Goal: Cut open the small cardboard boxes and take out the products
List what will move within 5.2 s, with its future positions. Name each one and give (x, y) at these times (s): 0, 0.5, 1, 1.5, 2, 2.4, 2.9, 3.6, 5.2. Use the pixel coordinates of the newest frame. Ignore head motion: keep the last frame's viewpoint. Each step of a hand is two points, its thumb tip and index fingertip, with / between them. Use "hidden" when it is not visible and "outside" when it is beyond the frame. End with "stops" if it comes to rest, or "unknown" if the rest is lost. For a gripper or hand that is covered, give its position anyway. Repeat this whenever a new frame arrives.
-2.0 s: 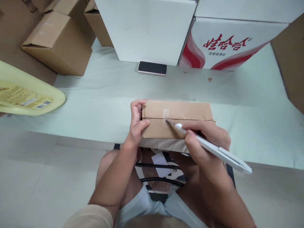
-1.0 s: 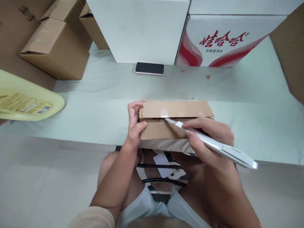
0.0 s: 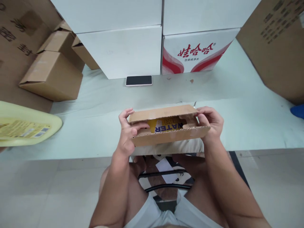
small cardboard box: (167, 125) (164, 128) (166, 134) (166, 142) (167, 144) (172, 141) (167, 135) (173, 141) (87, 109)
yellow product carton: (165, 125) (165, 125) (165, 125) (166, 139) (165, 140) (158, 137) (148, 140) (144, 148) (182, 113)
left hand: (133, 133)/(144, 129) (121, 135)/(129, 129) (126, 139)/(128, 131) (132, 149)/(128, 143) (134, 151)/(131, 141) (133, 150)/(132, 136) (130, 148)/(130, 134) (136, 151)/(138, 138) (63, 123)/(68, 134)
right hand: (199, 114)/(195, 114) (209, 129)/(188, 135) (199, 145)/(193, 145) (187, 146)/(191, 149) (173, 152)/(174, 137) (173, 150)/(167, 137) (172, 149)/(171, 138) (141, 197)/(128, 181) (205, 123)/(196, 82)

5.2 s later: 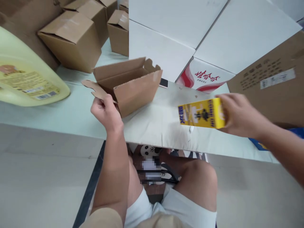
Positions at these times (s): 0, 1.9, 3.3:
small cardboard box: (128, 87) (134, 83) (134, 83)
yellow product carton: (201, 114) (181, 79) (222, 110)
left hand: (108, 92)/(106, 103) (190, 88)/(178, 79) (173, 116)/(173, 112)
right hand: (217, 125)/(218, 96) (191, 99)/(192, 87) (228, 111)/(226, 111)

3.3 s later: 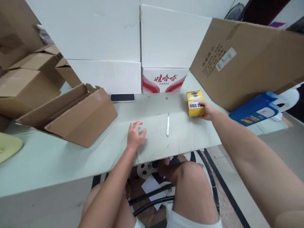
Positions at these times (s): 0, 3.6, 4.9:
small cardboard box: (76, 116) hidden (190, 81)
yellow product carton: (196, 103) (175, 78) hidden
left hand: (144, 128)/(143, 124) (149, 126)/(141, 131) (113, 137)/(101, 141)

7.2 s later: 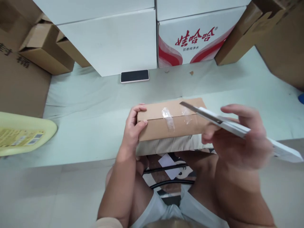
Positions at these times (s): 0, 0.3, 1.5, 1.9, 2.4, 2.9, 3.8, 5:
white utility knife: (242, 132) (224, 144) (246, 132) (248, 132) (254, 111) hidden hidden (202, 112)
small taped cardboard box: (171, 120) (177, 120) (173, 120) (171, 119) (171, 119) (169, 120) (172, 121) (160, 119)
white and teal lint remover carton: hidden hidden hidden hidden hidden (197, 119) (197, 119) (158, 117)
left hand: (148, 122)/(145, 111) (153, 123)/(149, 111) (154, 121)/(148, 109) (154, 121)/(149, 109) (148, 120)/(143, 105) (148, 117)/(153, 120) (168, 114)/(166, 124) (161, 112)/(143, 121)
right hand: (244, 130)/(214, 119) (196, 133)/(187, 131) (221, 123)/(210, 123) (226, 124)/(215, 123) (245, 106)/(241, 99) (203, 113)/(200, 107) (244, 135)/(218, 126) (198, 140)/(211, 127)

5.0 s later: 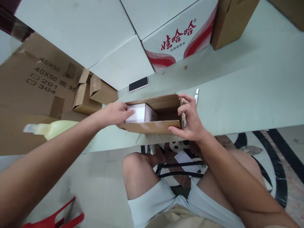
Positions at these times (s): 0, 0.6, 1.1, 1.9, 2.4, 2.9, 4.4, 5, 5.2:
small taped cardboard box: (153, 115) (148, 112) (122, 114) (111, 107) (111, 107) (111, 107) (111, 107) (111, 107) (114, 106)
white and teal lint remover carton: (140, 113) (133, 103) (144, 98) (163, 89) (134, 59) (194, 59) (217, 30) (196, 38) (196, 38)
left hand: (139, 109)/(127, 117) (126, 97)/(114, 103) unknown
right hand: (168, 127)/(177, 115) (158, 132)/(167, 100) (137, 122)/(138, 109) (180, 92)/(167, 97) (142, 79)/(149, 59) (201, 71)/(205, 63) (226, 27)/(224, 33) (115, 99)/(127, 97) (122, 102)/(126, 105)

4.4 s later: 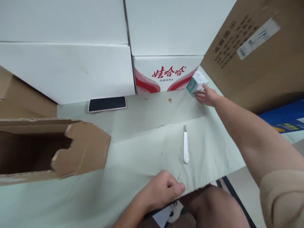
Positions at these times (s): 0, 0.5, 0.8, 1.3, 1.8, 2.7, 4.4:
small taped cardboard box: (52, 149) (52, 149) (55, 148) (220, 118) (220, 92) (210, 78) (200, 88)
small taped cardboard box: (24, 98) (24, 98) (24, 98) (24, 98) (24, 98) (24, 98) (149, 151)
left hand: (184, 189)/(165, 192) (176, 200)/(154, 211) (171, 209)/(153, 222) (172, 208)/(149, 217) (180, 182)/(161, 189) (177, 176)/(160, 185) (65, 194)/(84, 158)
right hand: (202, 84)/(198, 87) (66, 141)/(94, 133) (84, 146)/(91, 150) (256, 135)/(252, 129) (243, 100)/(241, 97) (208, 85)/(209, 85) (163, 162)/(156, 144)

